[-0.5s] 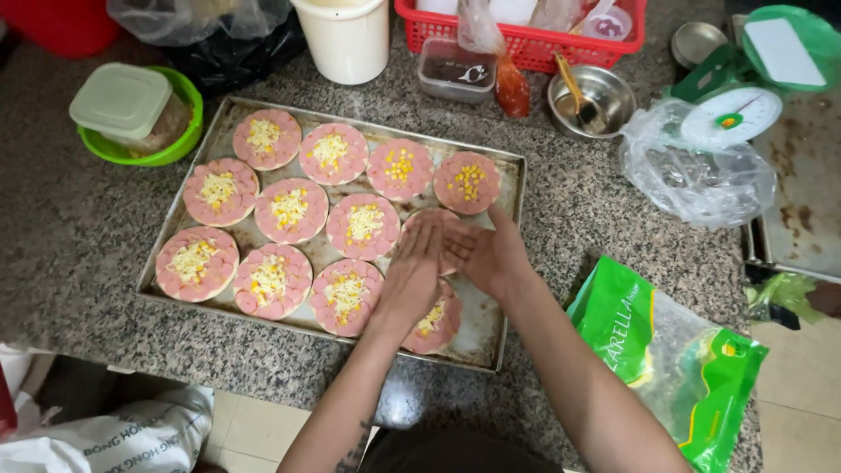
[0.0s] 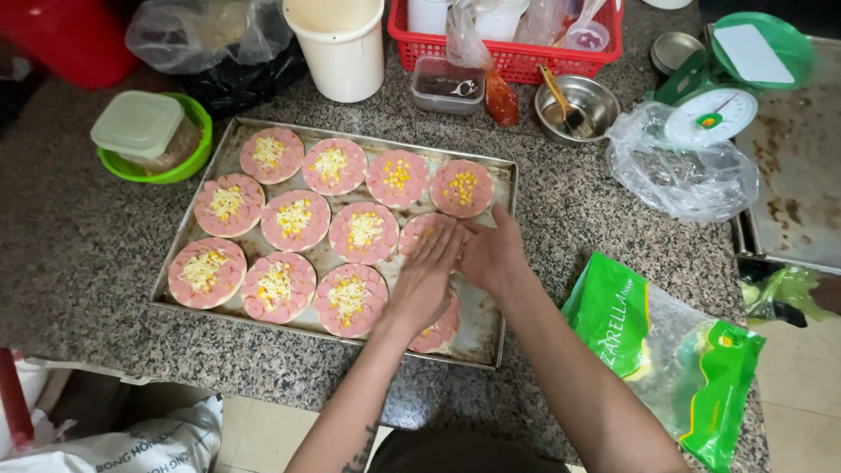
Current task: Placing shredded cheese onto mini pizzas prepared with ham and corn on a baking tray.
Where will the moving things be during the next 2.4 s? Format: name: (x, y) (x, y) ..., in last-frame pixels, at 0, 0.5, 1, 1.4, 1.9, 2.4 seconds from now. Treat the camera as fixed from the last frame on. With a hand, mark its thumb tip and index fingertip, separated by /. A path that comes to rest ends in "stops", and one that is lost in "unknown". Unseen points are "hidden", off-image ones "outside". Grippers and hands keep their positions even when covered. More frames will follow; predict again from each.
green mozzarella cheese bag: (664, 353) (653, 349) (677, 362) (676, 368) stops
left hand: (439, 288)/(457, 231) (499, 301)/(508, 273) (587, 351)/(589, 335) (607, 340)/(593, 331) (596, 350)/(595, 337) (574, 331)/(575, 326)
right hand: (497, 203)/(461, 221) (549, 287)/(561, 284) (625, 361)/(637, 377) (619, 365)/(638, 371) (598, 365)/(614, 365) (604, 365)/(620, 368)

